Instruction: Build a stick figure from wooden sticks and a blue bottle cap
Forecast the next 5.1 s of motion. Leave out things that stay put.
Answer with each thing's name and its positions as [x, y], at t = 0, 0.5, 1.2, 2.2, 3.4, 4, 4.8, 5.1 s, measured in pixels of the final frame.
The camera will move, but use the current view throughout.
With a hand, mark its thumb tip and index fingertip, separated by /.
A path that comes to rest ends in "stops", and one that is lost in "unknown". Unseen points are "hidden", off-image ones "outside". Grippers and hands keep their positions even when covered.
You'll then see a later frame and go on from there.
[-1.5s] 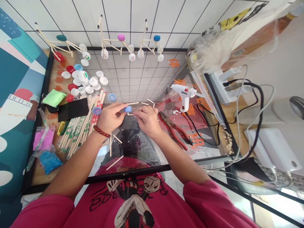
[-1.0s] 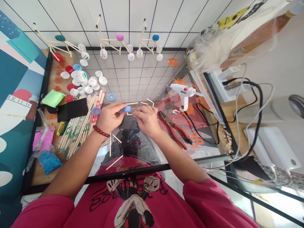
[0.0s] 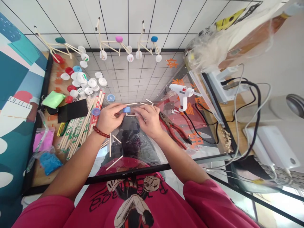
right hand: [137, 113]/[133, 110] [138, 116]/[137, 115] [135, 118]/[136, 102] [135, 118]/[137, 102] [136, 117]/[135, 114] [137, 116]/[136, 115] [143, 119]/[136, 115] [143, 118]/[136, 116]

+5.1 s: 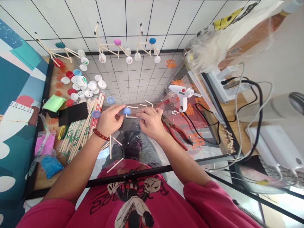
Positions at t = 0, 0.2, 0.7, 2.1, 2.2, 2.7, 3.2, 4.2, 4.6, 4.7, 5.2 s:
left hand: [123, 115]/[126, 107] [123, 115]/[126, 107] [122, 114]/[126, 106] [104, 109]/[103, 100] [103, 114]/[101, 107] [113, 141]/[111, 135] [108, 133]/[105, 134] [118, 107]/[119, 102] [117, 109]/[119, 103] [116, 109]/[118, 104] unknown
right hand: [143, 120]/[136, 117] [143, 120]/[137, 118] [146, 117]/[138, 113] [142, 113]/[139, 110] [140, 114]/[137, 111] [143, 115]/[139, 112] [140, 120]/[136, 118] [143, 112]/[139, 109] [142, 113]/[137, 111] [142, 113]/[137, 111] [61, 204]/[63, 156]

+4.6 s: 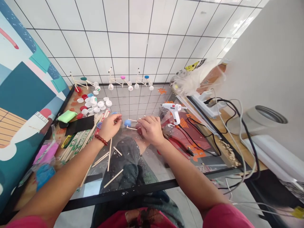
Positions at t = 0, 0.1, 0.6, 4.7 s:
left hand: [120, 121]/[122, 116] [119, 120]/[121, 117] [70, 38]/[66, 22] [110, 136]/[108, 140]
right hand: [141, 124]/[137, 123] [141, 124]/[137, 123] [81, 153]/[79, 136] unknown

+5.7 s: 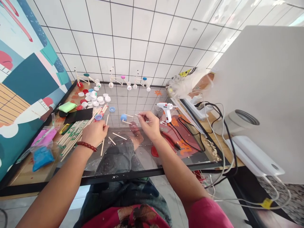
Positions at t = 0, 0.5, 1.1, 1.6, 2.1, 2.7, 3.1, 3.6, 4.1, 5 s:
red-handled pliers: [170, 141] [170, 141] [170, 141] [170, 141] [170, 141] [170, 141] [170, 141] [170, 141] [146, 132] [142, 132]
long wooden stick: [105, 134] [104, 136] [89, 129] [86, 131] [95, 127] [88, 128] [80, 132] [81, 134] [83, 130] [83, 133]
short wooden stick: [120, 136] [120, 136] [119, 136] hidden hidden [115, 135] [112, 136] [111, 137] [108, 139] [108, 139]
left hand: [107, 126]/[104, 130] [106, 127]/[104, 130] [93, 116]/[94, 118] [97, 123]/[97, 124] [104, 120]/[103, 116] [99, 117]/[102, 114] [95, 117]/[98, 115] [97, 122]/[99, 126] [99, 117]/[100, 113] [99, 116]/[102, 114]
right hand: [139, 116]/[138, 118] [143, 114]/[142, 115] [117, 140]/[120, 139] [105, 145]/[102, 146] [111, 139]/[112, 140] [123, 136]/[123, 137] [120, 139]/[120, 139] [127, 135]/[126, 136] [152, 133]/[155, 136] [158, 131]/[159, 139]

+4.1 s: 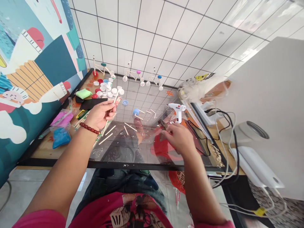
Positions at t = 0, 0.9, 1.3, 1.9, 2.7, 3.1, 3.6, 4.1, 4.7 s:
red-handled pliers: [164, 128] [171, 125] [150, 123] [141, 125] [142, 126] [142, 126] [144, 129] [139, 129] [144, 128]
long wooden stick: [109, 116] [110, 118] [116, 117] [121, 122] [121, 128] [122, 129] [123, 129] [124, 131] [129, 127]
left hand: [117, 107]/[119, 104] [118, 106]/[120, 105] [123, 110]/[124, 112] [131, 116]/[129, 120] [130, 119]/[131, 123] [130, 120]/[131, 124] [134, 122]/[134, 127] [134, 124]/[135, 129] [139, 122]/[137, 129]
right hand: [163, 131]/[165, 134] [176, 128]/[173, 137] [151, 134]/[153, 138] [140, 136]/[142, 138] [143, 136]/[142, 132] [143, 137]/[149, 139] [149, 139]/[149, 139] [142, 140]/[148, 144] [143, 139]/[149, 135]

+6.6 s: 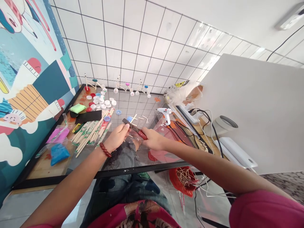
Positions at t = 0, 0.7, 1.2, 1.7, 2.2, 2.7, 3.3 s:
red-handled pliers: [136, 130] [139, 132] [138, 130] [139, 133] [139, 139] [143, 134] [140, 132]
long wooden stick: hidden [125, 134] [126, 134] [127, 135] [124, 145] [126, 141] [126, 137]
right hand: [143, 142]/[141, 137] [149, 145]/[147, 139] [148, 144]/[141, 135] [148, 147]/[139, 133] [148, 153]/[145, 147] [155, 149]/[139, 136] [149, 144]/[145, 139]

